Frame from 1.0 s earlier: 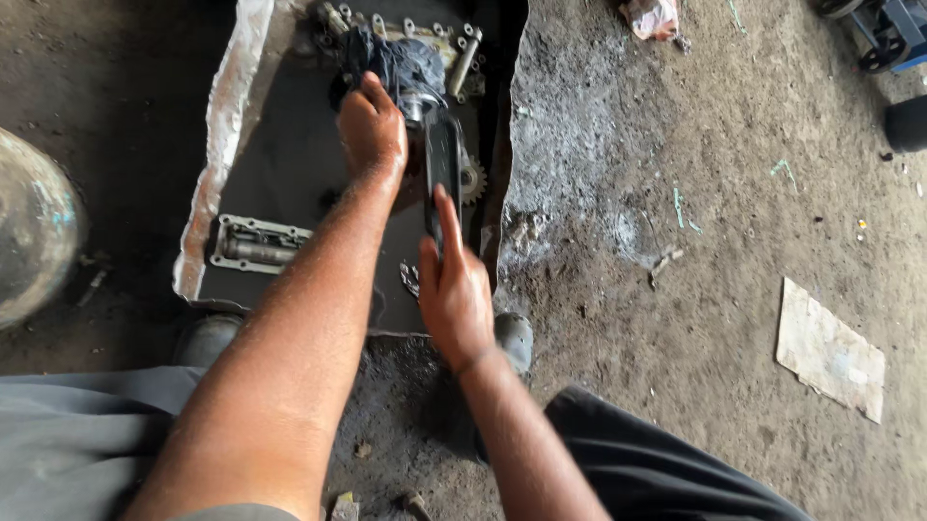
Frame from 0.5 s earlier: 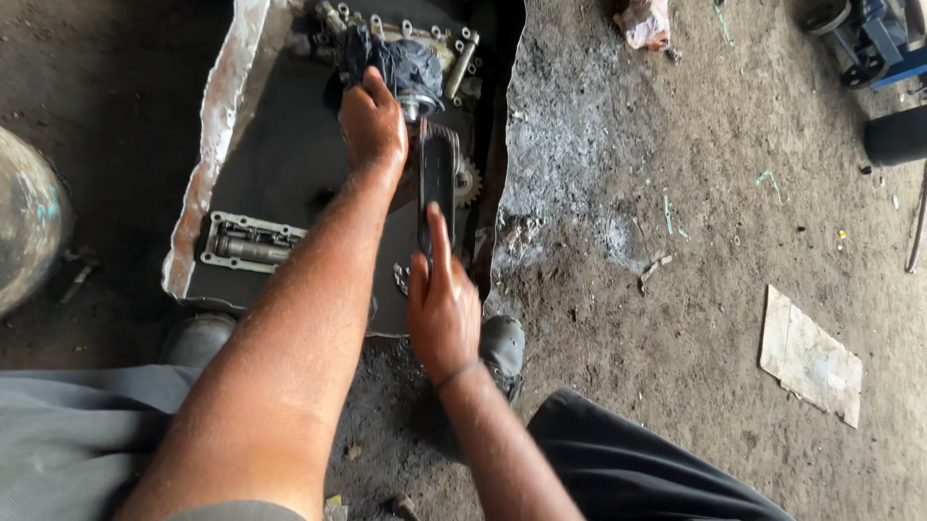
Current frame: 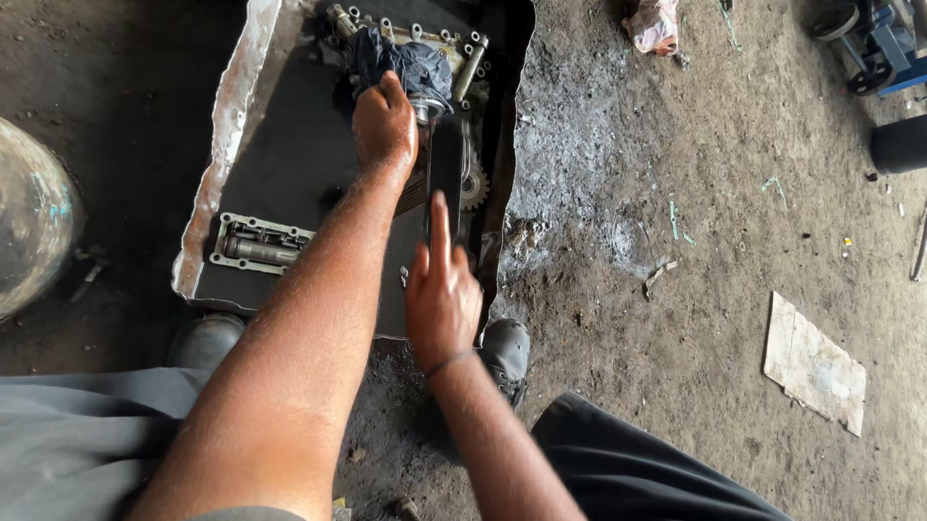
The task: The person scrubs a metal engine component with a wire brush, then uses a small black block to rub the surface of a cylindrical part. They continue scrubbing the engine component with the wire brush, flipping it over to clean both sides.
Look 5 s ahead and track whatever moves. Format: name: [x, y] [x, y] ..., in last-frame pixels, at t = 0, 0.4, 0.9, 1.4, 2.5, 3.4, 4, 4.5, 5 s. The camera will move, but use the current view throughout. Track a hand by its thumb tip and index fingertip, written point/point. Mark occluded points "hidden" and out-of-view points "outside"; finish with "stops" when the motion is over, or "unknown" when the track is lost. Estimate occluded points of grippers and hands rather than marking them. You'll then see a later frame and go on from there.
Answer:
black wire brush: [445, 179] [443, 213] [478, 123] [481, 182] [496, 136] [478, 182] [475, 156] [472, 167] [462, 187]
left hand: [389, 70]/[406, 111] [393, 66]/[406, 108] [392, 66]/[400, 103] [381, 60]/[391, 92] [400, 71]/[402, 106] [388, 66]/[401, 106] [390, 72]/[399, 109] stops
right hand: [421, 243]/[450, 192] [414, 283]/[443, 234] [465, 162]/[484, 118] [462, 243]/[484, 196] [479, 170]/[500, 129] [442, 249]/[476, 203] [449, 219]/[478, 172] [444, 232]/[473, 184] [438, 245]/[467, 196]

